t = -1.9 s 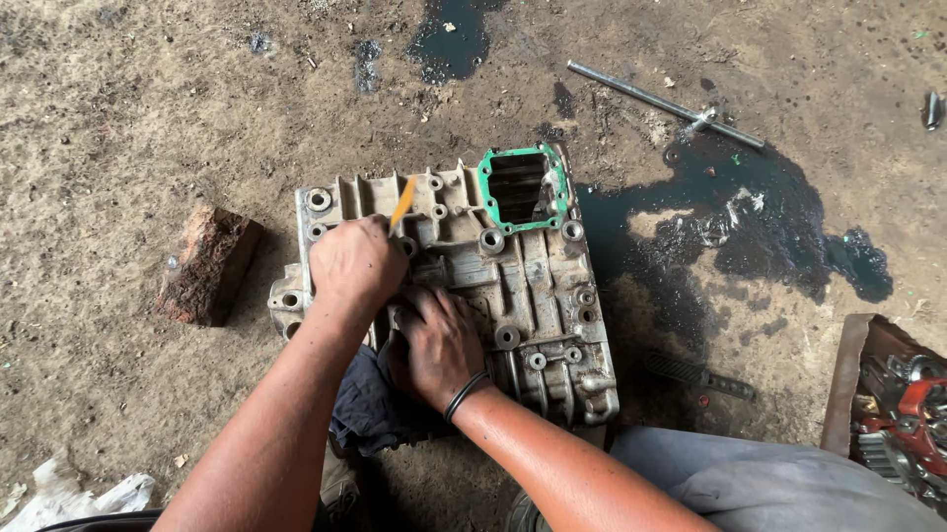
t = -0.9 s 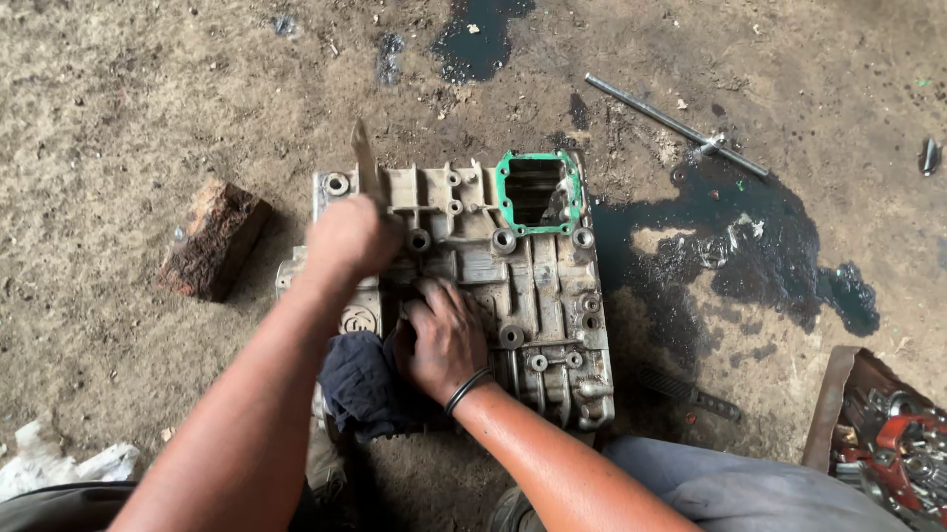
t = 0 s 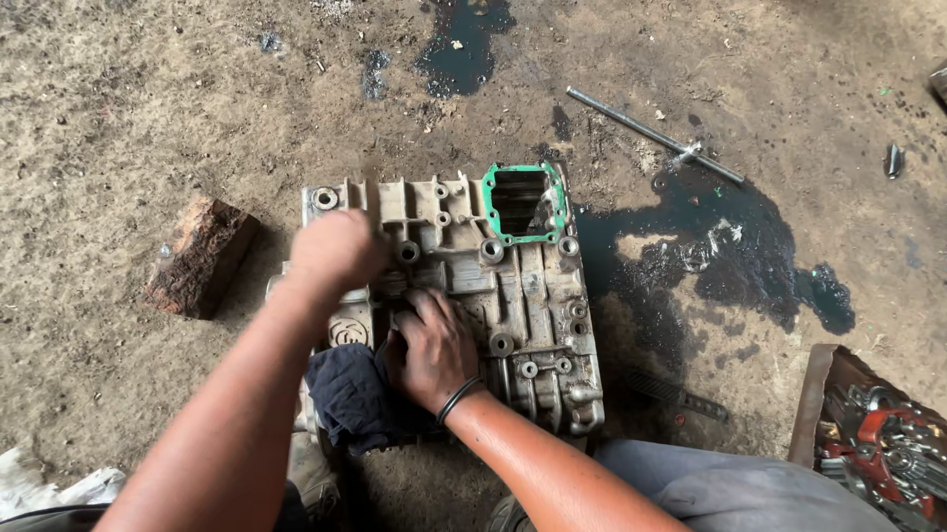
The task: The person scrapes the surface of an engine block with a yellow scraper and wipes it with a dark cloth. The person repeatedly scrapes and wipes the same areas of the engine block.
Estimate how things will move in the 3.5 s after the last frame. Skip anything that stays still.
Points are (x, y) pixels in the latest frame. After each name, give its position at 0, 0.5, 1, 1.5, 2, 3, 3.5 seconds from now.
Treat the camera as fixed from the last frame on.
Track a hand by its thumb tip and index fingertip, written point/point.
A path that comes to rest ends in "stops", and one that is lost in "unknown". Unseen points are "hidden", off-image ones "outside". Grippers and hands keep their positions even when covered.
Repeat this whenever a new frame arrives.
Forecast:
yellow scraper blade: (435, 230) (477, 257) (488, 274) (643, 425) stops
dark cloth: (355, 396) (355, 396) (355, 396) (377, 372) (457, 303) (465, 272) (515, 255)
left hand: (388, 239)/(363, 242) (412, 236)/(395, 250) (398, 243)/(395, 245) (250, 169)/(374, 165) (468, 276)/(452, 246) (447, 238)/(486, 262) (550, 328)/(533, 277)
right hand: (418, 339)/(410, 325) (416, 321)/(417, 290) (401, 325)/(403, 304) (387, 349)/(403, 309) (477, 244)/(460, 252) (462, 308)/(492, 233) (542, 238)/(521, 248)

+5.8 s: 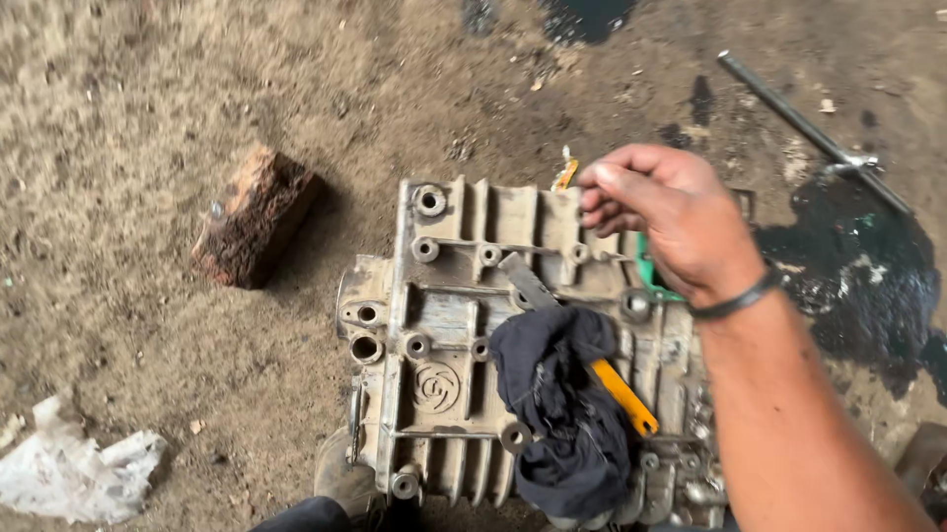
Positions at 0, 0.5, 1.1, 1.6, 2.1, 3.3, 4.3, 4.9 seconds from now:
yellow scraper blade: (604, 372) (604, 372) (536, 360) (520, 326) (498, 278) (439, 307) (474, 270) (469, 274)
right hand: (603, 175)/(586, 184) (515, 329)/(541, 318) (517, 305)/(524, 304) (465, 309)/(471, 307) (466, 307)/(461, 302) (456, 315)/(469, 320) (470, 309)/(482, 320) (466, 318)/(482, 327)

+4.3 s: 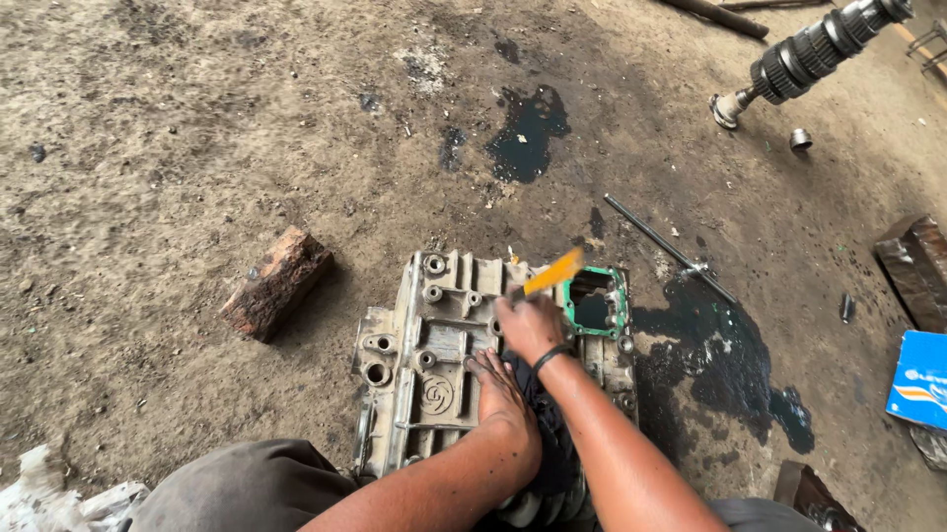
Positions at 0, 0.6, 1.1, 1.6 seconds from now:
yellow scraper blade: (547, 276) (534, 277) (517, 297) (502, 306)
left hand: (495, 484)/(511, 387) (501, 470)/(511, 386) (502, 458)/(510, 383) (495, 483)/(511, 389)
right hand: (496, 302)/(501, 315) (486, 309)/(495, 320) (477, 312)/(481, 308) (487, 311)/(486, 317)

